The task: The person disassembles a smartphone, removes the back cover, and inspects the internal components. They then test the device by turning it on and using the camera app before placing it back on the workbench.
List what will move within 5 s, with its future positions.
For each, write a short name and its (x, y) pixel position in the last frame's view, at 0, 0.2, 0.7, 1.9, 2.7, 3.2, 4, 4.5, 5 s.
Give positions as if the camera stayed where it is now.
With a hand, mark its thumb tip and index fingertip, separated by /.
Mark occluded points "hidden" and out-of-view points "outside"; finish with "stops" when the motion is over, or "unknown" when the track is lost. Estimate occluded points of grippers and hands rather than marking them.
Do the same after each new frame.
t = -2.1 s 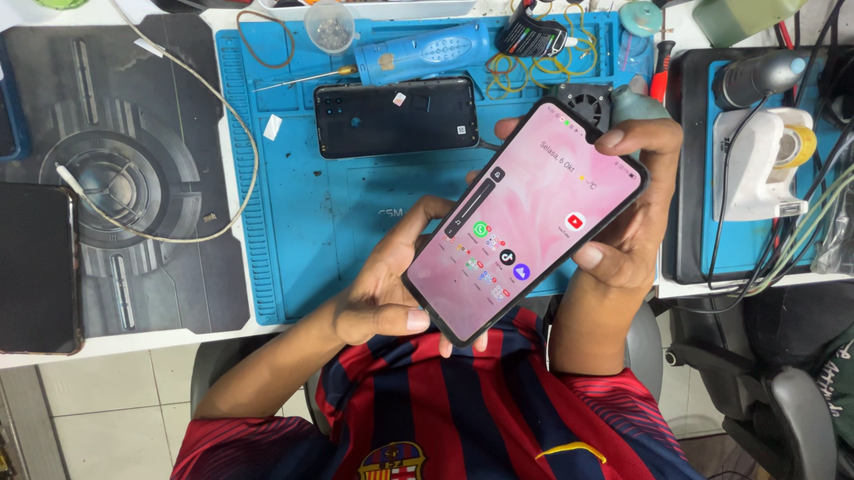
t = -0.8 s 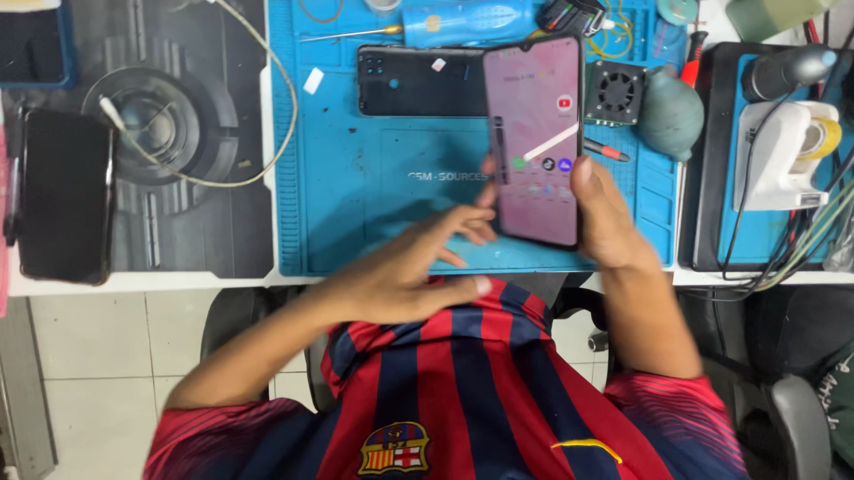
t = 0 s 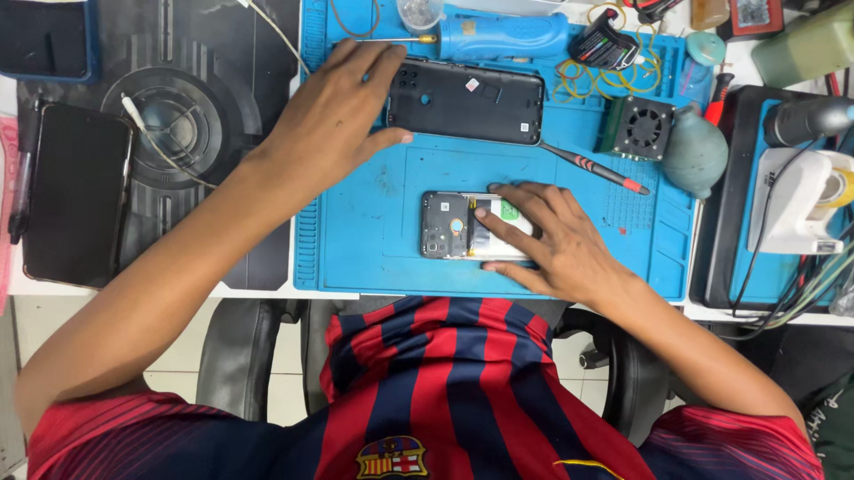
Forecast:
blue phone back cover with black interior: (466, 101) (469, 101) (476, 116) (391, 121) (513, 271) (633, 235) (574, 237) (561, 240) (558, 256)
SIM tray with white card: (483, 89) (483, 89) (493, 101) (530, 176) hidden hidden (512, 149) stops
left hand: (403, 140)/(396, 46) (404, 140)/(408, 36) (415, 163)/(414, 71) (344, 170)/(329, 79) (594, 192)/(573, 204) (627, 59)/(676, 102) (604, 237)/(596, 213) (620, 239)/(589, 213) (611, 250)/(591, 217)
right hand: (490, 270)/(478, 213) (493, 268)/(480, 214) (491, 267)/(477, 213) (536, 189)/(536, 162) (590, 193)/(609, 138) (767, 209)/(752, 215) (691, 249)/(682, 240) (681, 244)/(686, 232) (636, 224)/(679, 221)

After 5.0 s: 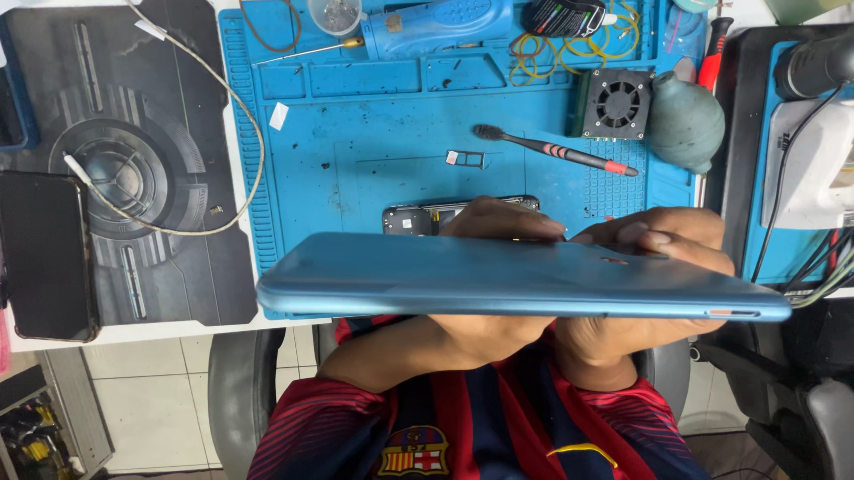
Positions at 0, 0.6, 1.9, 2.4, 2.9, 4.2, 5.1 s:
blue phone back cover with black interior: (523, 277) (518, 288) (519, 302) (518, 305) (509, 304) (528, 227) (382, 253)
left hand: (574, 274)/(547, 241) (561, 305)/(551, 249) (532, 303)/(559, 270) (529, 306)/(553, 211) (545, 325)/(541, 229) (542, 283)/(538, 260) (394, 333)/(238, 241)
right hand: (598, 247)/(656, 232) (588, 278)/(649, 235) (584, 268)/(655, 240) (583, 257)/(650, 238) (575, 258)/(650, 246) (646, 279)/(628, 253) (524, 271)/(524, 221)

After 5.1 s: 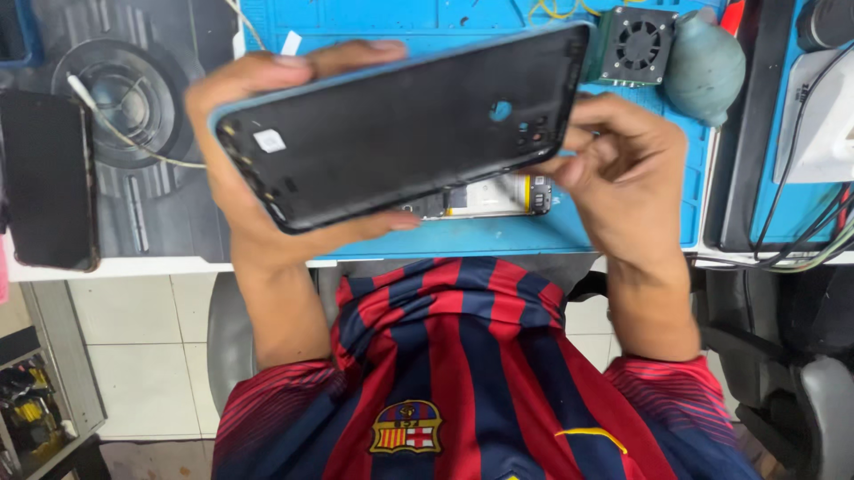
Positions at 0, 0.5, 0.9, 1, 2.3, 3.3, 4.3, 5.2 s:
smartphone with pink screen and exposed battery: (478, 197) (470, 200) (609, 135) (619, 128) (727, 240) (594, 86) (543, 108) (552, 145)
blue phone back cover with black interior: (407, 129) (385, 120) (378, 118) (381, 115) (424, 118) (490, 142) (505, 237) (516, 249)
left hand: (411, 235)/(266, 80) (376, 257)/(259, 72) (396, 219)/(288, 103) (375, 227)/(284, 112) (452, 220)/(339, 58) (464, 204)/(500, 161) (481, 233)/(482, 180) (477, 248)/(395, 121)
right hand: (545, 176)/(544, 134) (500, 240)/(509, 165) (604, 176)/(605, 118) (619, 169)/(619, 111) (677, 234)/(713, 197) (639, 46)/outside (575, 79)/outside (562, 55)/(498, 23)

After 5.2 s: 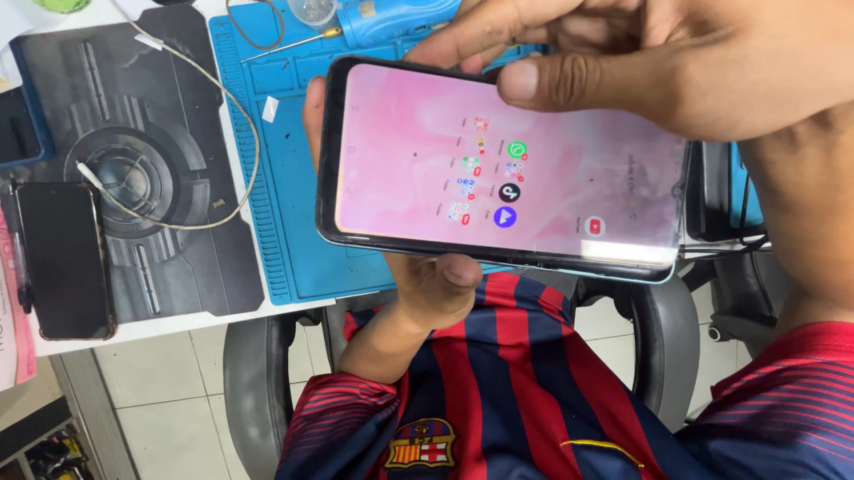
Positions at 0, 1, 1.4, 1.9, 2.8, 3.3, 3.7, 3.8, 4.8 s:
smartphone with pink screen and exposed battery: (507, 167) (465, 164) (473, 156) (468, 151) (450, 127) (472, 125) (469, 122) (468, 123) (469, 131)
blue phone back cover with black interior: (496, 263) (466, 257) (469, 239) (463, 238) (457, 229) (477, 225) (475, 219) (473, 220) (466, 227)
left hand: (458, 267)/(370, 158) (426, 296)/(281, 99) (426, 253)/(287, 97) (416, 257)/(273, 103) (403, 251)/(415, 188) (428, 225)/(429, 189) (424, 230)/(399, 170) (421, 230)/(386, 158) (417, 247)/(276, 77)
right hand: (499, 87)/(441, 66) (603, 261)/(579, 86) (618, 259)/(603, 16) (632, 244)/(608, 42) (607, 226)/(630, 58) (621, 236)/(636, 49) (619, 224)/(650, 39) (617, 225)/(647, 36) (623, 229)/(626, 43)

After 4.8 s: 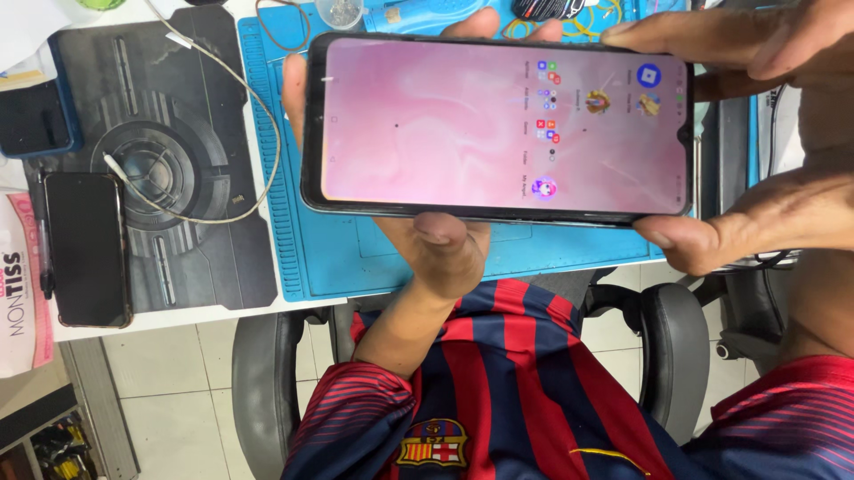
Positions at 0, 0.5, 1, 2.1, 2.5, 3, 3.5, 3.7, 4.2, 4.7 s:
smartphone with pink screen and exposed battery: (498, 127) (501, 130) (491, 121) (493, 127) (487, 125) (487, 124) (489, 120) (487, 120) (480, 118) (480, 118)
blue phone back cover with black interior: (494, 219) (494, 224) (489, 214) (493, 222) (489, 220) (486, 215) (485, 211) (483, 210) stops
left hand: (449, 234)/(314, 68) (434, 244)/(346, 69) (452, 231)/(300, 61) (446, 244)/(285, 75) (442, 243)/(295, 92) (427, 235)/(286, 84) (426, 231)/(277, 78) (421, 229)/(283, 79) (411, 231)/(281, 85) (411, 227)/(281, 88)
right hand: (643, 231)/(655, 47) (647, 230)/(636, 47) (636, 231)/(655, 60) (621, 204)/(701, 50) (620, 197)/(712, 52) (620, 195)/(683, 77) (630, 194)/(684, 87) (627, 193)/(680, 93) (614, 194)/(683, 73) (613, 191)/(689, 74)

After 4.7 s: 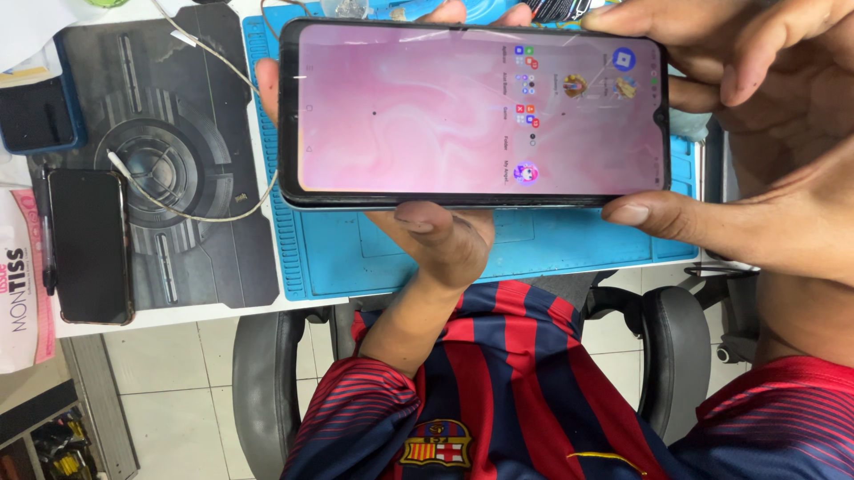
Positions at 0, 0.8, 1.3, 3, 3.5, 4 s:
smartphone with pink screen and exposed battery: (475, 112) (478, 116) (504, 96) (379, 175) stops
blue phone back cover with black interior: (475, 207) (480, 207) (445, 187) (445, 230) (503, 211) (505, 207)
left hand: (409, 223)/(283, 85) (423, 223)/(288, 79) (423, 199)/(393, 141) (445, 268)/(378, 212) (471, 247)/(454, 172) (502, 224)/(475, 107)
right hand: (611, 190)/(686, 73) (614, 197)/(659, 26) (646, 189)/(683, 35) (592, 101)/(596, 97) unknown

